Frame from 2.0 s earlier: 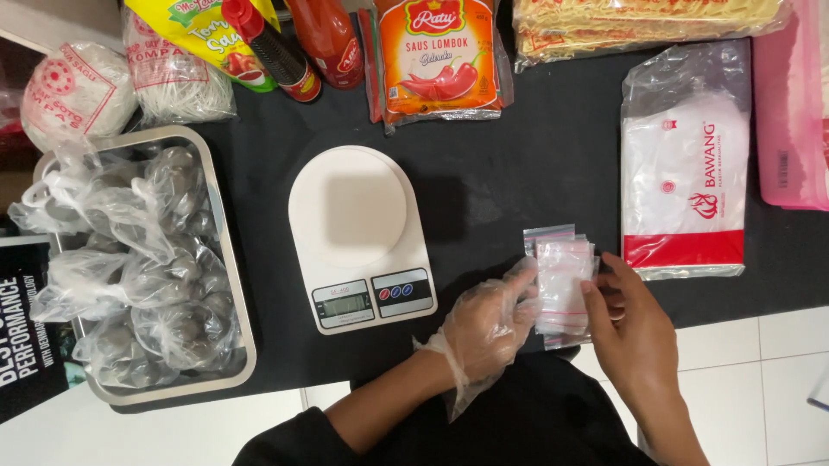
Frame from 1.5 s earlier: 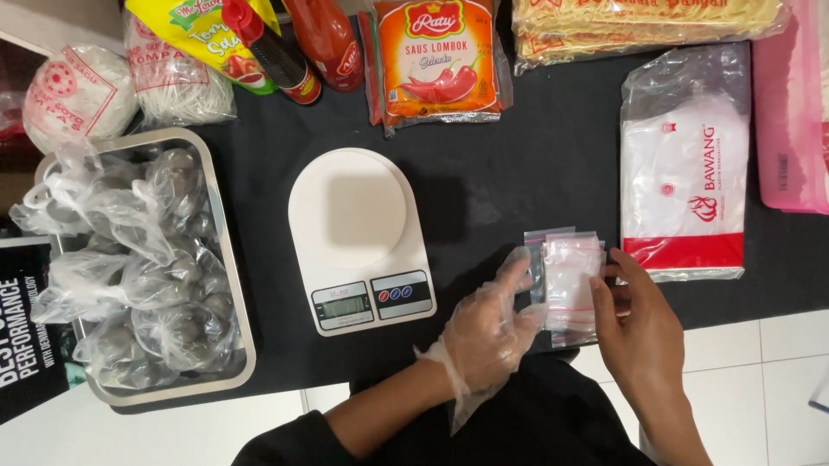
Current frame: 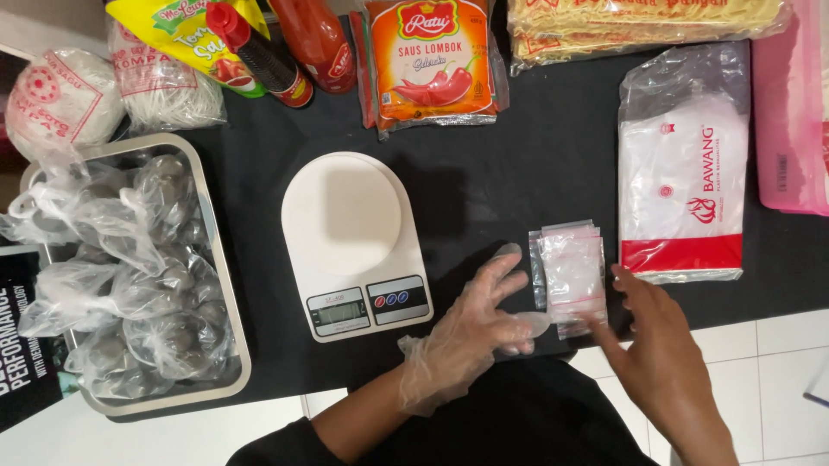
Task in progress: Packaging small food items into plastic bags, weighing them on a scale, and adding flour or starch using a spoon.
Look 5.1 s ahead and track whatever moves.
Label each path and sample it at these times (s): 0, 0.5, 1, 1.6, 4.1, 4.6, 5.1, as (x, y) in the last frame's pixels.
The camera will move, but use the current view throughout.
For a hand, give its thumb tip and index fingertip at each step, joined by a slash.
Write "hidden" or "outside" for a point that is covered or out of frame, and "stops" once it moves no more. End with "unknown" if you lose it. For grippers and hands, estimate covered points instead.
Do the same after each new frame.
stack of small clear zip bags: (570, 278) (575, 272) (574, 262) (593, 270) (553, 352) stops
pink tub of flour: (794, 110) (794, 110) (794, 110) (794, 110) outside outside outside
left hand: (535, 326)/(517, 255) (539, 314)/(523, 244) (559, 269)/(541, 212) (595, 286)/(590, 202) outside/(816, 115) outside outside/(798, 223)
right hand: (583, 321)/(615, 267) (581, 339)/(610, 263) (591, 320)/(616, 261) (594, 319)/(614, 273) unknown

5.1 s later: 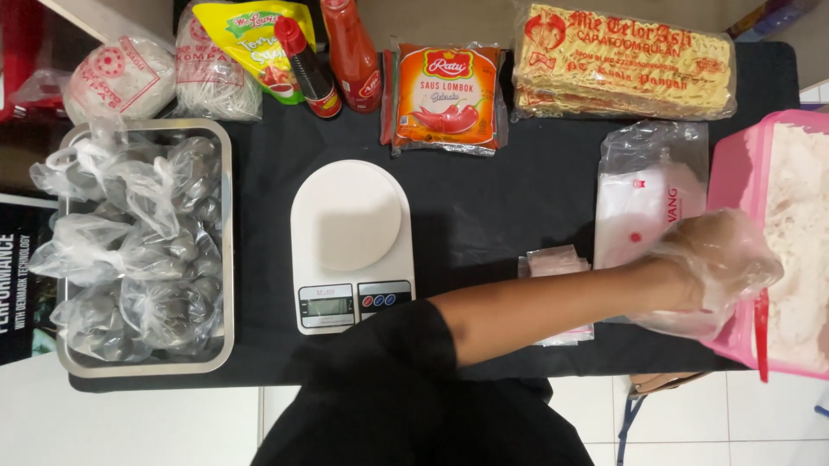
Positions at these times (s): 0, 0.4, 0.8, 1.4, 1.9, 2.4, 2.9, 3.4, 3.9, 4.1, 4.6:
pink tub of flour: (782, 241) (698, 272) (531, 269) (473, 263) (471, 273) (475, 268) stops
left hand: (763, 278)/(738, 278) (663, 304)/(631, 307) (477, 290)/(468, 300) (424, 307)/(413, 325) (429, 298)/(422, 296) (311, 255)/(298, 230) (324, 265)/(291, 224) (328, 268)/(299, 226) (296, 267)/(294, 243) (296, 266)/(305, 249) (312, 271)/(310, 240)

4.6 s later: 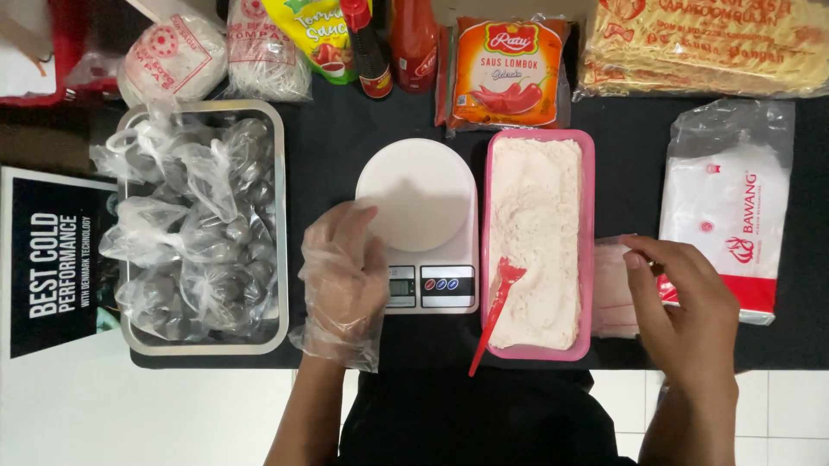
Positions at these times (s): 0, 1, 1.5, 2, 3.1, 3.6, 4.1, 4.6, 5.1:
small clear zip bag: hidden hidden hidden hidden hidden hidden (622, 275) (633, 257) (671, 235)
left hand: (370, 243)/(371, 211) (368, 242)/(376, 232) (351, 248)/(375, 227) (349, 240)/(322, 209) (360, 272)/(375, 235) (364, 249)/(382, 236) (381, 265)/(397, 250) (386, 275)/(396, 265) (385, 283)/(394, 276)
right hand: (634, 261)/(627, 242) (649, 263)/(633, 249) (648, 262)/(633, 253) (653, 265)/(643, 258) (652, 270)/(644, 257) (641, 259)/(653, 232) (629, 258)/(646, 240) (659, 241)/(653, 233) (708, 224)/(706, 217)

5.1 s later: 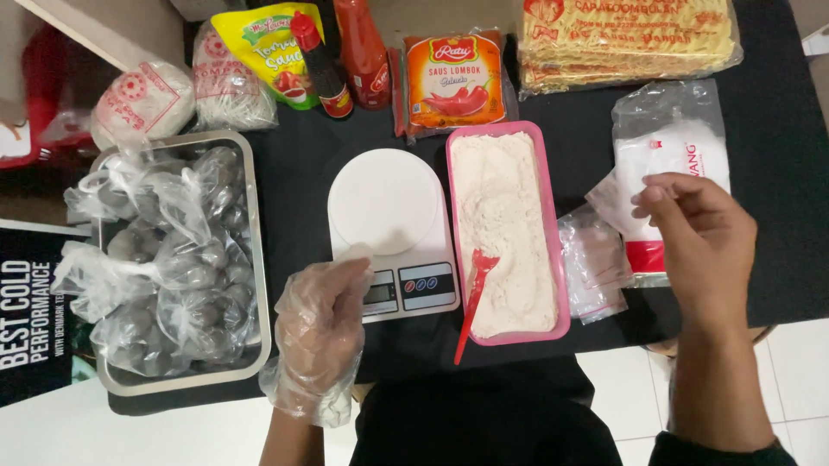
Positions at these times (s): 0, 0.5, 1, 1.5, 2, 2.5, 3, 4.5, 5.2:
small clear zip bag: (622, 205) (519, 177) (497, 201) (507, 153) (520, 148) (521, 180) (532, 174) (542, 184) (527, 187)
left hand: (357, 280)/(363, 268) (442, 183)/(456, 166) (465, 176)/(482, 178) (503, 156)/(498, 145) (526, 125)/(514, 142) (501, 142)/(499, 157) (510, 139)/(511, 156) (498, 193)/(506, 193) (509, 194)/(523, 178)
right hand: (651, 188)/(649, 182) (564, 150)/(557, 151) (536, 154)/(513, 156) (550, 139)/(525, 134) (555, 141)/(552, 134) (549, 149)/(541, 160) (594, 157)/(490, 145) (507, 230)/(500, 156) (506, 220)/(500, 151)

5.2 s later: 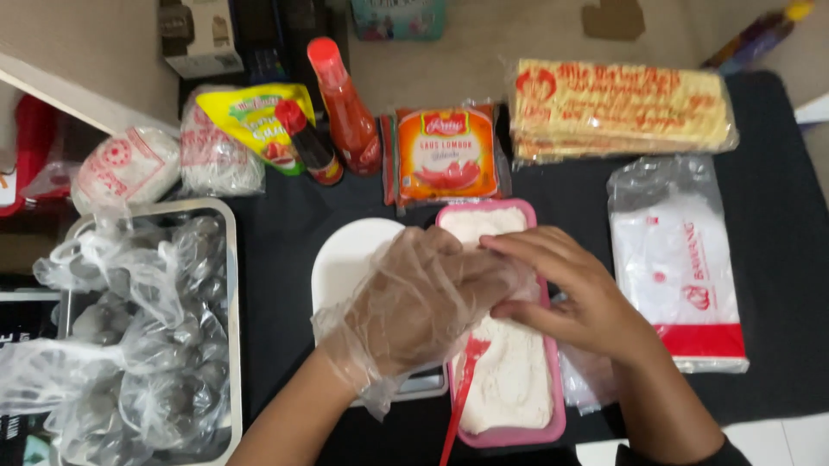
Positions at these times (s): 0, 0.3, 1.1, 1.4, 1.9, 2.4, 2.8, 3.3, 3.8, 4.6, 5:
red plastic spoon: (460, 399) (460, 399) (468, 364) (456, 339) (457, 308) (441, 258) (463, 298) (449, 289) (443, 276) (435, 265) (434, 261)
small clear zip bag: (518, 278) (530, 264) (539, 244) (543, 250) (548, 249) (542, 246) (543, 249) (545, 257) (543, 261) (534, 251) (536, 249)
left hand: (499, 287)/(513, 271) (489, 306)/(509, 279) (479, 418)/(482, 410) (471, 339)/(472, 343) (452, 318)/(478, 309) (420, 287)/(448, 269) (471, 323)/(467, 316) (442, 317)/(450, 298) (425, 294)/(444, 285) (421, 275)/(431, 271) (422, 257)/(427, 256)
right hand: (496, 307)/(490, 238) (514, 287)/(506, 228) (526, 271)/(527, 199) (526, 276)/(520, 213) (531, 270)/(527, 211) (534, 270)/(525, 214) (531, 273)/(526, 209) (552, 270)/(520, 225) (524, 290)/(517, 218) (517, 274)/(509, 216) (520, 267)/(514, 214)

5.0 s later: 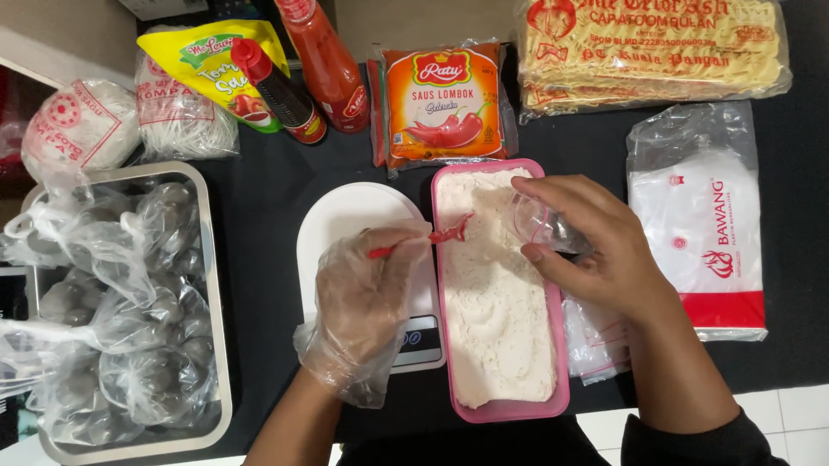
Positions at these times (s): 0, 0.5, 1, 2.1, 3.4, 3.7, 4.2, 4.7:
red plastic spoon: (427, 241) (417, 234) (409, 236) (425, 246) (448, 283) (433, 275) (405, 283) (416, 254)
small clear zip bag: (544, 225) (546, 218) (554, 224) (541, 230) (523, 266) (513, 264) (540, 244) (539, 239)
left hand: (414, 236)/(421, 234) (396, 226)/(408, 228) (387, 228)/(401, 230) (400, 251)/(414, 241) (410, 316)/(430, 292) (393, 303)/(423, 270) (369, 312)/(373, 284) (394, 240)/(412, 242)
right hand: (525, 245)/(520, 185) (532, 242)/(525, 179) (539, 253)/(528, 183) (512, 268)/(510, 189) (486, 300)/(488, 226) (485, 302)/(484, 225) (509, 282)/(513, 207) (518, 276)/(527, 194)

